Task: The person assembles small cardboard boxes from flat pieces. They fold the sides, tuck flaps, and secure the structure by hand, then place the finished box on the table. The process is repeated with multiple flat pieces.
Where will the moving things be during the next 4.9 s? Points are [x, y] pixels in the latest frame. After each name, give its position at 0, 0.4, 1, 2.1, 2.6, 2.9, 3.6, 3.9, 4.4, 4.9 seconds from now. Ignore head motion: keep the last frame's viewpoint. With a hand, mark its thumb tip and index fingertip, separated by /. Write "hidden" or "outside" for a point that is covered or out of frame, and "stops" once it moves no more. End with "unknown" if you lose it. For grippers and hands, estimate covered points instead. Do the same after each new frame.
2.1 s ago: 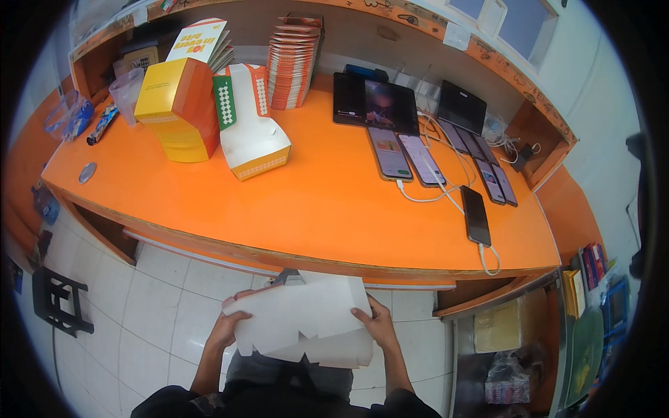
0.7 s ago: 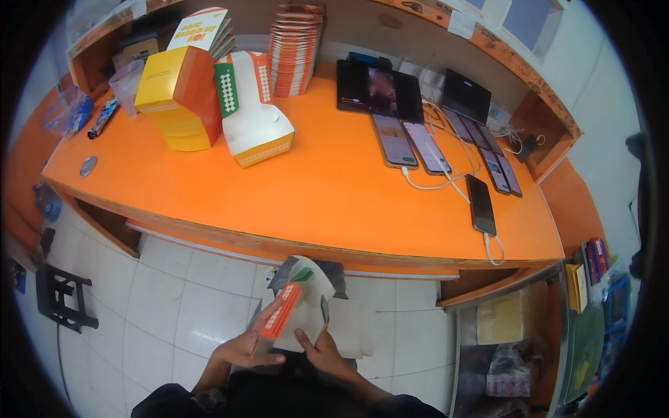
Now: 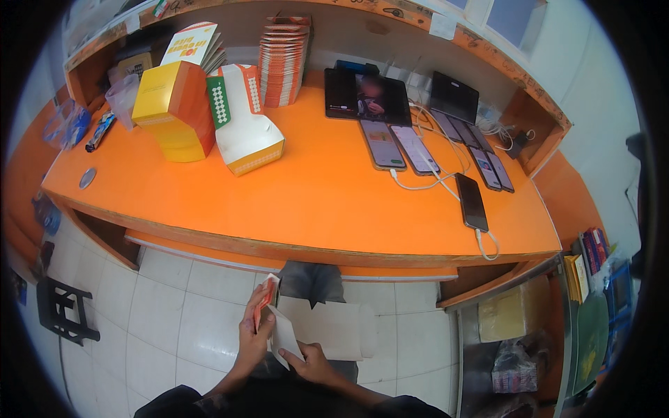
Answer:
flat cardboard box blank, white inside: [275, 322] [277, 313] [306, 309] [307, 342] [307, 349] [310, 347] [308, 350] [304, 348] [302, 331] [296, 329]
left hand: [273, 314]/[268, 289] [199, 302]/[234, 293] [279, 285]/[276, 282] [282, 313]/[283, 304] [283, 319]/[283, 303] [274, 323]/[280, 308] [273, 321]/[271, 311] [274, 319]/[275, 309] [252, 312]/[254, 312] [245, 305]/[247, 308]
right hand: [281, 353]/[279, 342] [324, 325]/[324, 315] [356, 285]/[357, 270] [316, 319]/[304, 307] [316, 362]/[296, 337] [313, 332]/[307, 312] [321, 340]/[319, 329] [310, 366]/[318, 338] [337, 323]/[337, 304] [325, 317]/[323, 302]

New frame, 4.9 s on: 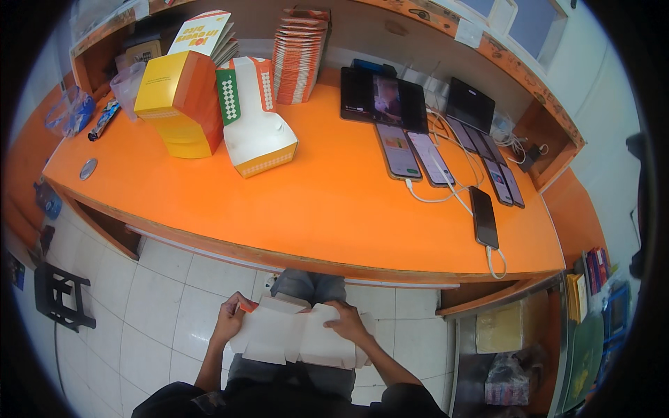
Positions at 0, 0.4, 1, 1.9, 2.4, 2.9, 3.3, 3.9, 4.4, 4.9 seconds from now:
flat cardboard box blank, white inside: [296, 333] [292, 338] [290, 335] [293, 325] [296, 331] [326, 291] [340, 301] [320, 246] [261, 197] [220, 136]
cardboard box blank with orange and green flaps: hidden hidden hidden hidden hidden [326, 296] [342, 307] [345, 248] [279, 217] [263, 199]
left hand: [245, 306]/[247, 310] [246, 312]/[249, 316] [231, 310]/[231, 311] [230, 301]/[228, 297] [247, 318]/[250, 307] [177, 329]/[182, 325] [188, 361]/[185, 357] [192, 293]/[192, 276] [182, 256]/[156, 236] [160, 183]/[125, 166]
right hand: [326, 322]/[325, 306] [313, 332]/[307, 324] [345, 319]/[347, 308] [347, 311]/[353, 306] [331, 325]/[334, 311] [397, 287]/[422, 268] [428, 276]/[466, 271] [417, 245]/[426, 247] [333, 276]/[339, 249] [301, 261]/[305, 230]

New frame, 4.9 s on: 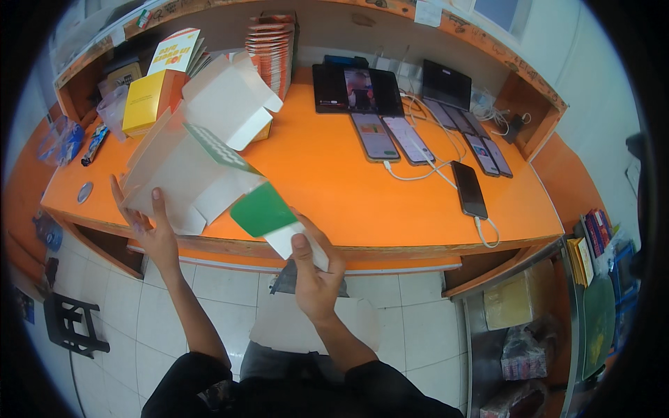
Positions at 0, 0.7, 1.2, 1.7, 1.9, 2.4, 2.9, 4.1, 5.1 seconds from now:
flat cardboard box blank, white inside: [204, 144] [252, 189] stops
cardboard box blank with orange and green flaps: [246, 193] [294, 344] [320, 342] [314, 325] [309, 326] [309, 327] [309, 327] [296, 323] [312, 318]
left hand: [152, 192]/[119, 181] [203, 353]/[206, 341] [306, 300]/[316, 299] [310, 291]/[304, 282] [296, 287]/[284, 279] [316, 310]/[311, 309] [312, 306]/[307, 298] [282, 285]/[271, 282] [322, 314]/[315, 291]
right hand: [285, 246]/[285, 217] [388, 376]/[353, 317] [326, 307]/[325, 294] [325, 301]/[329, 297] [321, 300]/[323, 296] [322, 299]/[320, 294] [317, 301]/[316, 297] [303, 316]/[300, 296] [333, 304]/[330, 300]

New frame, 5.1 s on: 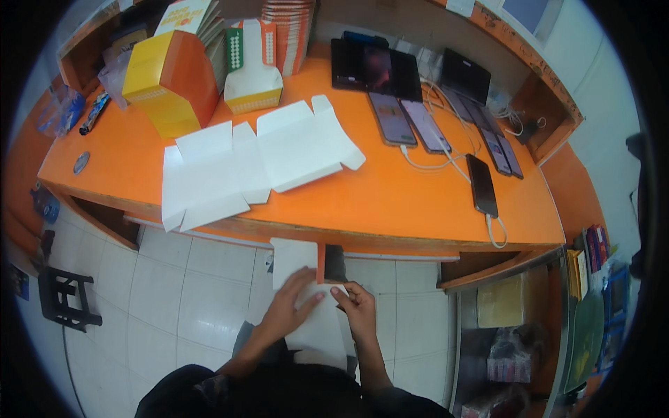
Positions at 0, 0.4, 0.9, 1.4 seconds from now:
cardboard box blank with orange and green flaps: [311, 303] [300, 310] [313, 301] [312, 301]
left hand: [322, 300]/[317, 274] [307, 284]/[304, 268] [327, 308]/[328, 290] [321, 308]/[337, 288]
right hand: [334, 290]/[331, 285] [321, 299]/[316, 285] [320, 287]/[334, 276] [342, 285]/[342, 278]

